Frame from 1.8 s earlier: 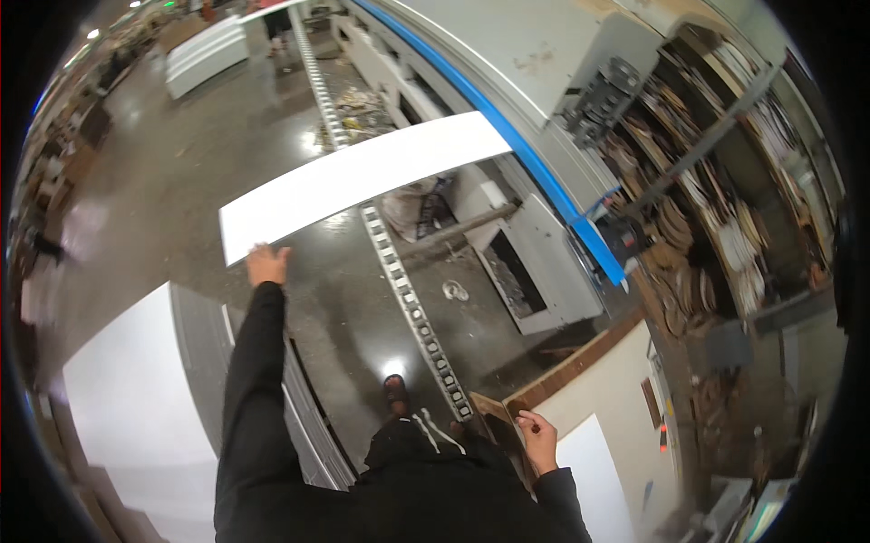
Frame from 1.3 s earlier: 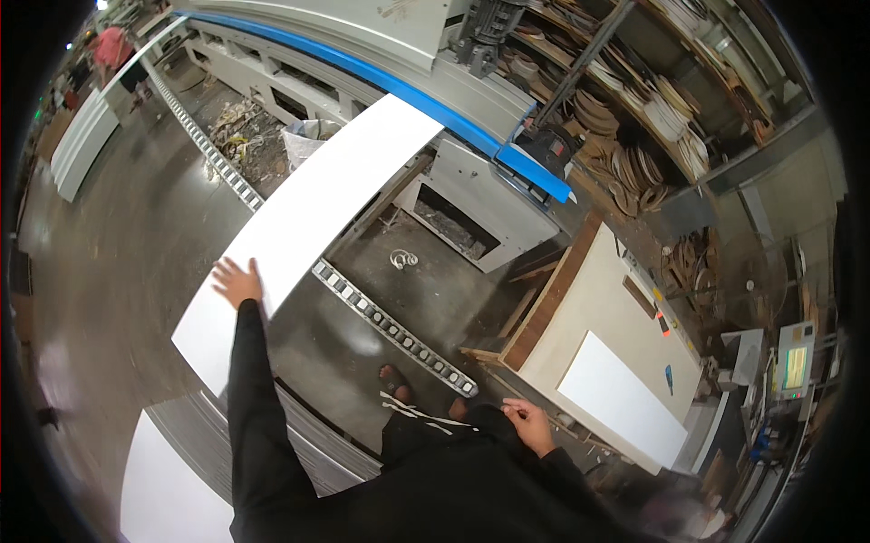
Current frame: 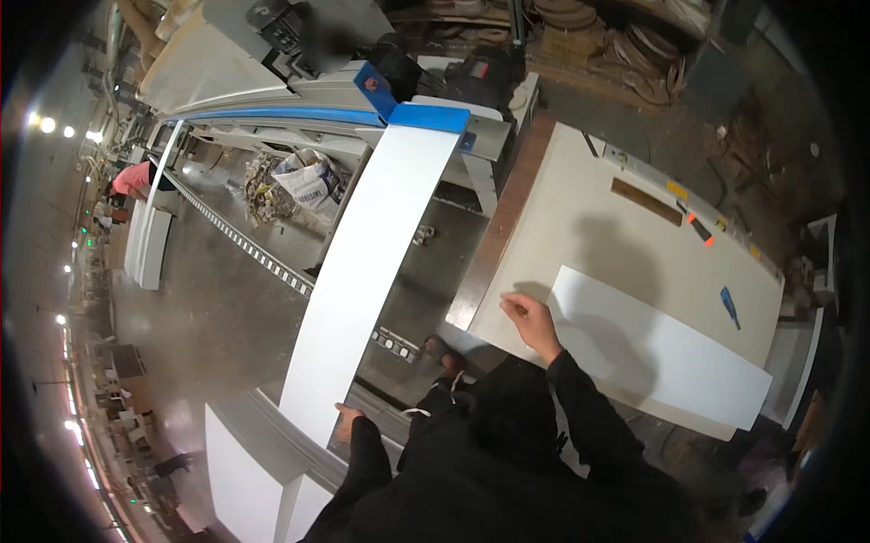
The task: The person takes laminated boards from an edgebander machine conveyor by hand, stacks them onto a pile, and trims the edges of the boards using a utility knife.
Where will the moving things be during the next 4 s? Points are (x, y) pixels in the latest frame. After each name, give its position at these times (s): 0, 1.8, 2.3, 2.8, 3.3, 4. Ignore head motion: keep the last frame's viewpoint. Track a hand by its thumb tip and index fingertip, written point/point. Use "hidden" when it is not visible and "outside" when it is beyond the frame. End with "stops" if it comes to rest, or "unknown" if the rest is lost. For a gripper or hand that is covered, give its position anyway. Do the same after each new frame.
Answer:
long white laminated board: (364, 258) (428, 376) (351, 477) (314, 530) (335, 515) (317, 524)
left hand: (338, 396)/(340, 417) (418, 437)/(425, 431) (380, 513)/(384, 507) (359, 518)/(364, 514) (350, 526)/(353, 517) (362, 520)/(368, 523)
right hand: (502, 307)/(503, 299) (587, 145)/(578, 139) (491, 232)/(482, 215) (412, 414)/(405, 399) (379, 436)/(361, 411) (408, 452)/(399, 441)

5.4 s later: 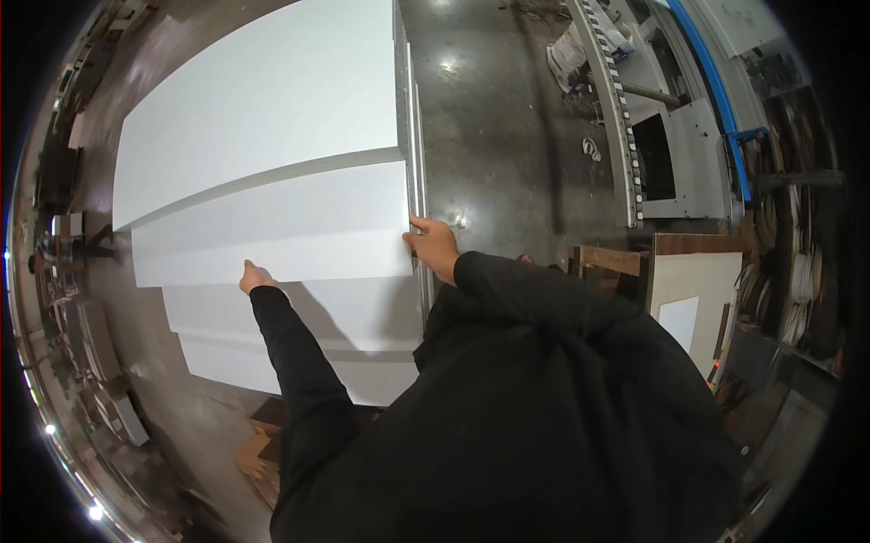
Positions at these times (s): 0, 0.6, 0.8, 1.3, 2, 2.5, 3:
left hand: (244, 260)/(254, 266) (263, 260)/(270, 272) (370, 254)/(341, 272) (407, 265)/(386, 285) (414, 250)/(423, 257) (380, 63)/(378, 64) (412, 161)/(399, 162)
right hand: (406, 236)/(406, 218) (403, 236)/(405, 219) (439, 236)/(434, 235) (563, 266)/(555, 264) (610, 229)/(599, 225) (650, 246)/(639, 241) (658, 268)/(649, 265)

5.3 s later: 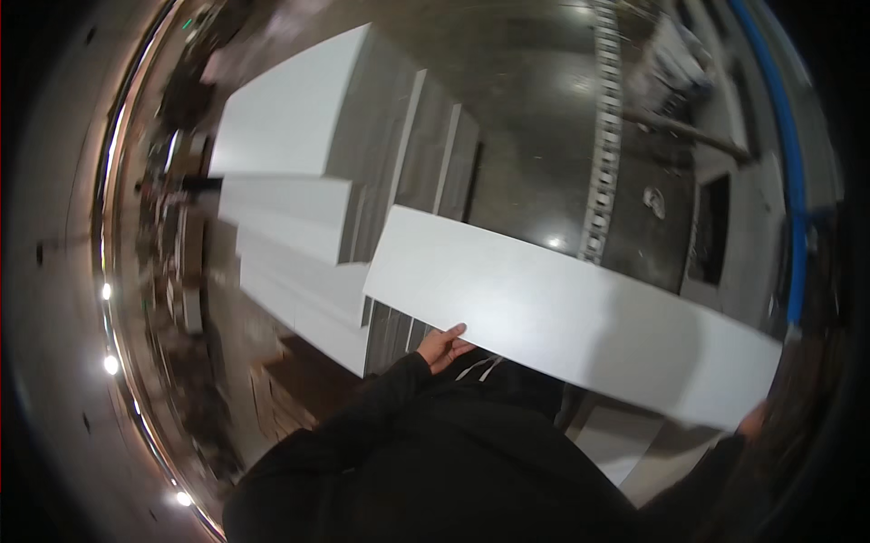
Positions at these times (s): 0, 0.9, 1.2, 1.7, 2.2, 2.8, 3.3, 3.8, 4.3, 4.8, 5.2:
long white laminated board: (571, 320) (248, 280) (290, 249) (284, 220) (264, 216) (250, 207) (245, 209) stops
left hand: (450, 323)/(455, 320) (311, 257)/(317, 263) (296, 232)/(304, 237) (279, 220)/(284, 227) (276, 224)/(266, 232) (261, 215)/(260, 224) (258, 218)/(258, 230) (262, 216)/(262, 227) (260, 218)/(261, 228) (264, 217)/(267, 229) (274, 220)/(272, 231)
right hand: (737, 392)/(747, 387) (525, 333)/(534, 326) (460, 303)/(455, 285) (386, 267)/(390, 253) (373, 262)/(380, 249) (341, 243)/(349, 240) stops

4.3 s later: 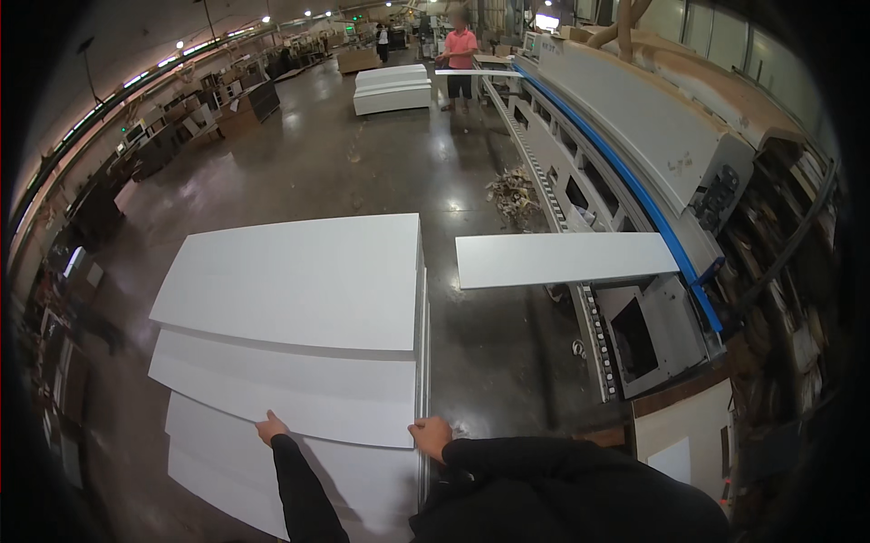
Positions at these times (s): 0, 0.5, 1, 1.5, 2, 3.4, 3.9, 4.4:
long white laminated board: (272, 387) (273, 386) (270, 392) (273, 395) (292, 387) stops
long white laminated board: (571, 257) (571, 257) (571, 257) (571, 257) (571, 257) (632, 339) (642, 362) (646, 369)
left hand: (268, 410)/(265, 422) (276, 409)/(274, 424) (291, 414)/(283, 427) (416, 441)/(375, 448) (406, 434)/(373, 443) (521, 363)/(523, 364) (519, 404)/(522, 403) (521, 442)/(520, 442)
right hand: (410, 427)/(413, 429) (408, 425)/(410, 427) (409, 427)/(410, 428) (472, 451)/(467, 453) (563, 427)/(555, 429) (647, 414)/(642, 414) (692, 389)/(693, 386) (707, 382)/(710, 375)

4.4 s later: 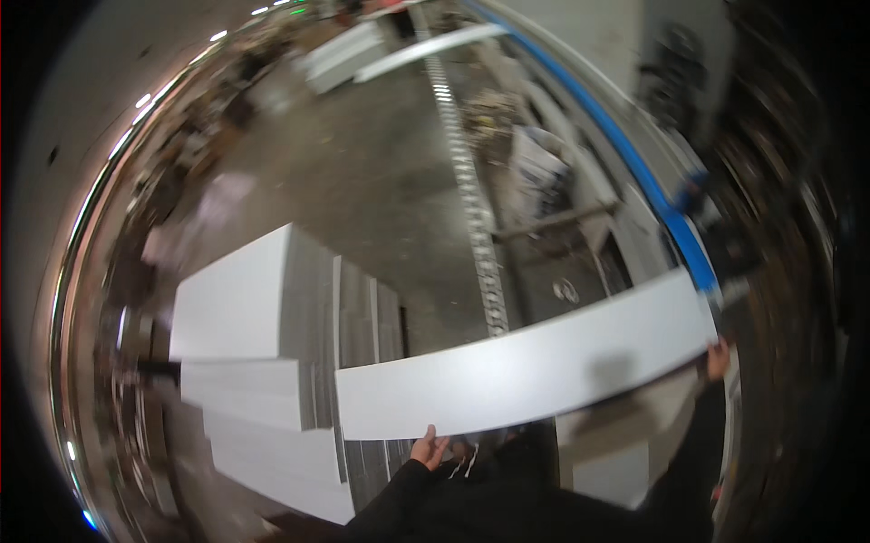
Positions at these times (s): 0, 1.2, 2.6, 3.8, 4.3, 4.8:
long white laminated board: (537, 371) (366, 424) (233, 392) (240, 392) stops
left hand: (429, 425)/(436, 423) (324, 447)/(329, 446) (254, 403)/(250, 411) (252, 402)/(248, 409) (281, 406)/(289, 405) (293, 411)/(290, 409)
right hand: (711, 347)/(718, 336) (627, 376)/(630, 387) (315, 398)/(317, 386) (316, 398)/(324, 382) (349, 412)/(355, 404) (476, 444)/(479, 441)

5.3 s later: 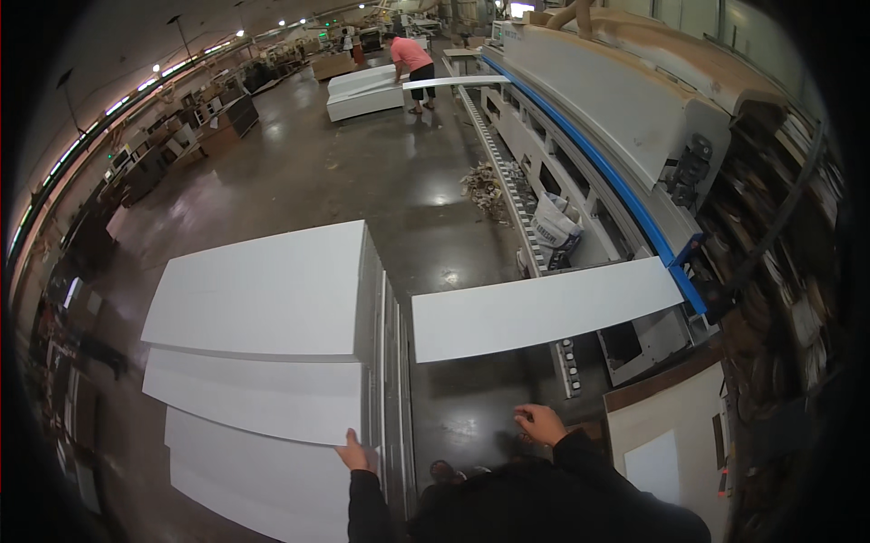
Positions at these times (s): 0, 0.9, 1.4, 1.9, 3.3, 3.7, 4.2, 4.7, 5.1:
long white laminated board: (555, 307) (555, 307) (572, 336) (573, 368) (440, 418) (362, 417) (295, 414) (265, 404) (263, 395)
left hand: (350, 431)/(340, 428) (487, 382)/(489, 389) (491, 373)/(493, 373) (487, 408)/(488, 409) (405, 459)/(408, 461) (359, 455)/(350, 455) (346, 439)/(323, 447) (295, 431)/(280, 437) (274, 438)/(268, 443)
right hand: (520, 419)/(521, 411) (583, 372)/(580, 367) (621, 365)/(620, 360) (687, 347)/(698, 341) (640, 372)/(640, 381) (590, 406)/(587, 406) (454, 429)/(451, 412) (372, 427)/(370, 413) (350, 425)/(352, 419)

